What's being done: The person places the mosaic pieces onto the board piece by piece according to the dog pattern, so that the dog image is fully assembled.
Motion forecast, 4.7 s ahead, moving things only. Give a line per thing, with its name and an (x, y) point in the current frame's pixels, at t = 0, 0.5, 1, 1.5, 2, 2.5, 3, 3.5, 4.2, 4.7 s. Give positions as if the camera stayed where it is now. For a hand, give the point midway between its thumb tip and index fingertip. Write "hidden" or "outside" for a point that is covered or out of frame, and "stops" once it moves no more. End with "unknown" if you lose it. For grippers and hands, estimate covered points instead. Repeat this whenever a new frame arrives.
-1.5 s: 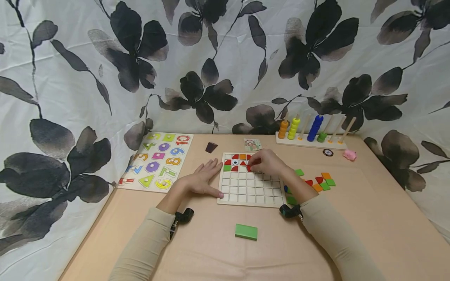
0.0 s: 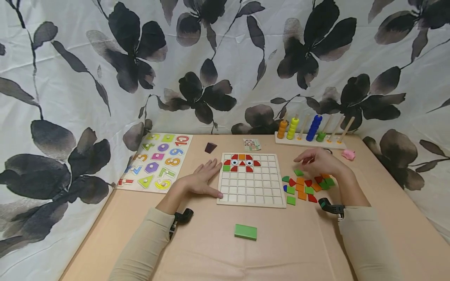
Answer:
green square tile: (299, 173) (297, 171) (272, 162) (258, 170) stops
red quarter-circle tile: (319, 180) (319, 180) (319, 180) (319, 180) (319, 180) (319, 180) (317, 178) (317, 175) (263, 160) (229, 174)
right hand: (298, 165) (298, 171) (273, 163) (257, 170) (258, 172) (295, 160) (317, 178) (314, 174) (264, 159) (227, 173)

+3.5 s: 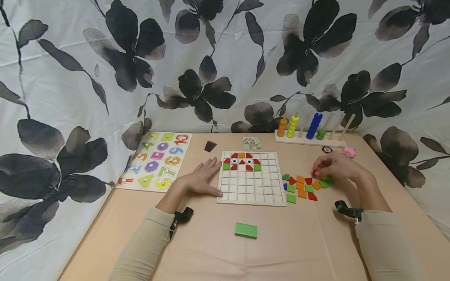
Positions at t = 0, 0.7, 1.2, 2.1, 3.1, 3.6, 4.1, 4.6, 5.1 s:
red quarter-circle tile: (317, 173) (263, 158) (228, 172) stops
red quarter-circle tile: (292, 181) (292, 181) (292, 181) (292, 181) (292, 180) (291, 178) (277, 165) (234, 168) (234, 173)
right hand: (315, 172) (263, 157) (227, 172) (223, 174) (291, 178) (291, 180) (277, 162) (234, 167) (231, 172)

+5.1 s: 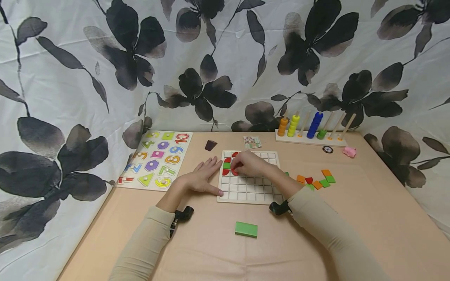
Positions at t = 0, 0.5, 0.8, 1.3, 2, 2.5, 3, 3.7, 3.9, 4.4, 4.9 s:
orange square tile: (301, 179) (301, 179) (301, 179) (301, 179) (301, 176) (270, 160) (242, 168) (241, 174) stops
right hand: (231, 171) (237, 169) (268, 162) (300, 174) (299, 177) (271, 159) (242, 167) (239, 172) (242, 170) (290, 163) (307, 180)

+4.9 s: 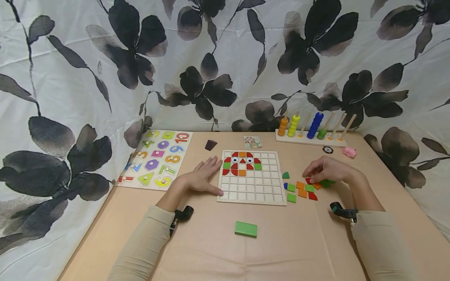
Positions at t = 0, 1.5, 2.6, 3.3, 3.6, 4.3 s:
red quarter-circle tile: (309, 180) (250, 170) stops
red quarter-circle tile: (313, 196) (313, 196) (313, 196) (314, 196) (317, 192) (269, 159)
right hand: (307, 179) (249, 170) (284, 171) (313, 197) (316, 194) (269, 160)

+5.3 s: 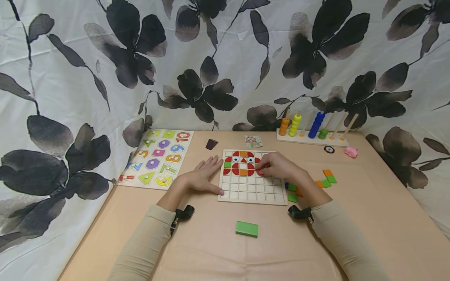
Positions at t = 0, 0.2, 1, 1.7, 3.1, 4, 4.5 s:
green square tile: (331, 180) (331, 180) (331, 180) (329, 179) (244, 174) (243, 179) (243, 180)
right hand: (257, 171) (258, 173) (320, 168) (330, 180) (243, 173) (244, 174) (293, 153)

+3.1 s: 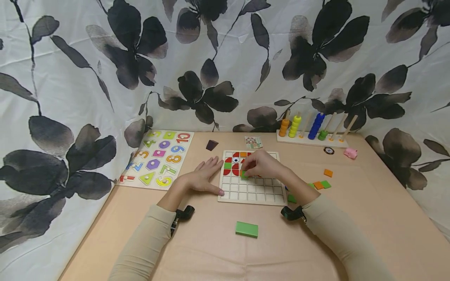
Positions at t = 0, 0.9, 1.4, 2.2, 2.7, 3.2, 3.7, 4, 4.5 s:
orange square tile: (328, 173) (328, 173) (328, 173) (328, 172) (302, 158) (255, 173) (251, 180) stops
right hand: (243, 173) (244, 175) (293, 154) (327, 172) (303, 157) (256, 174) (252, 182) (252, 183) (272, 167)

